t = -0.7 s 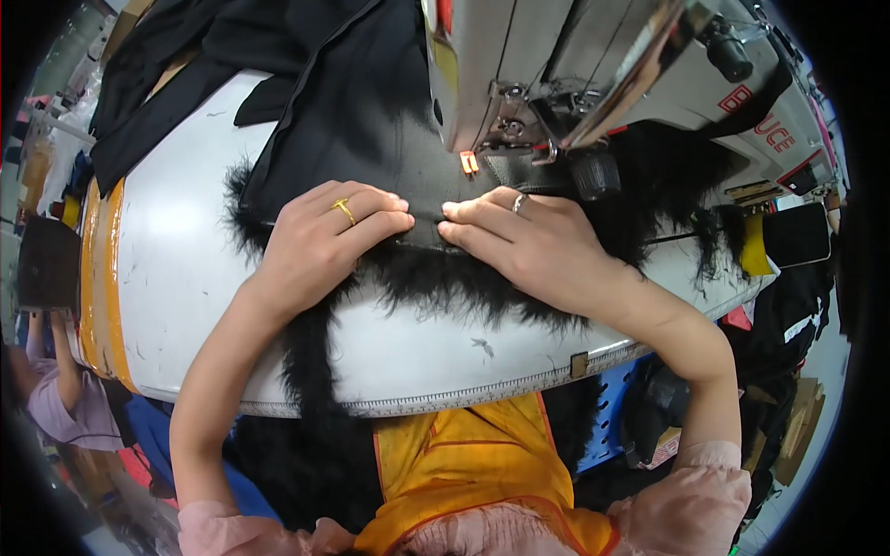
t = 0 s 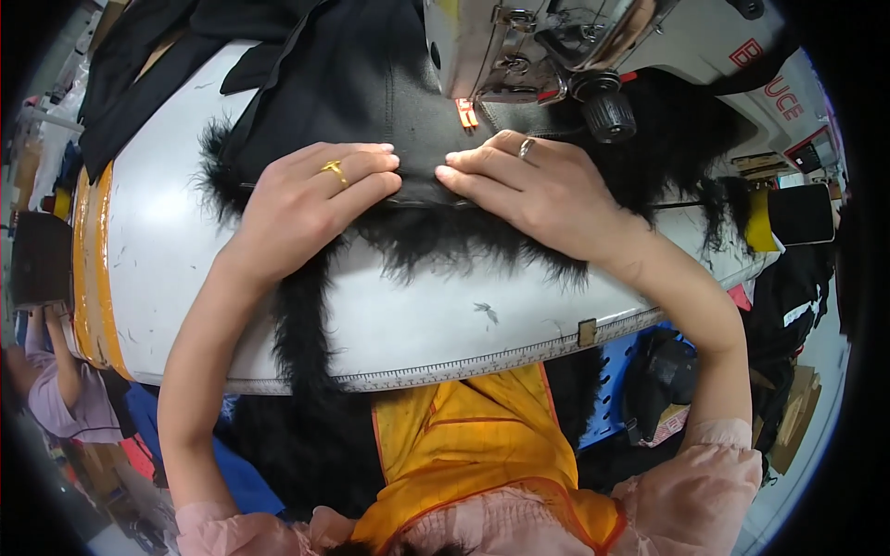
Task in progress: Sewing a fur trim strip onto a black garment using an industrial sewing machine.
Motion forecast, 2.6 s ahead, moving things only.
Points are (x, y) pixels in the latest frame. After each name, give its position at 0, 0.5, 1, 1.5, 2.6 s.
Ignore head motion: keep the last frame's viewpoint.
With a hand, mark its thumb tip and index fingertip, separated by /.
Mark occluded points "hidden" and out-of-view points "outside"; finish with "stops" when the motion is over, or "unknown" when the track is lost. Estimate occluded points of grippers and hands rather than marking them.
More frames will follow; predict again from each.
black garment: (348, 97) (360, 52) (346, 52) (377, 64) (372, 37)
black fur trim strip: (417, 236) (481, 191) (476, 191) (438, 188) (454, 200)
left hand: (373, 196)/(386, 178) (422, 163)/(442, 144) (417, 160)/(436, 145) (392, 163)/(418, 152) (420, 167)/(444, 143)
right hand: (491, 193)/(454, 166) (557, 152)/(553, 142) (562, 153)/(552, 139) (591, 177)/(558, 156) (566, 164)/(567, 157)

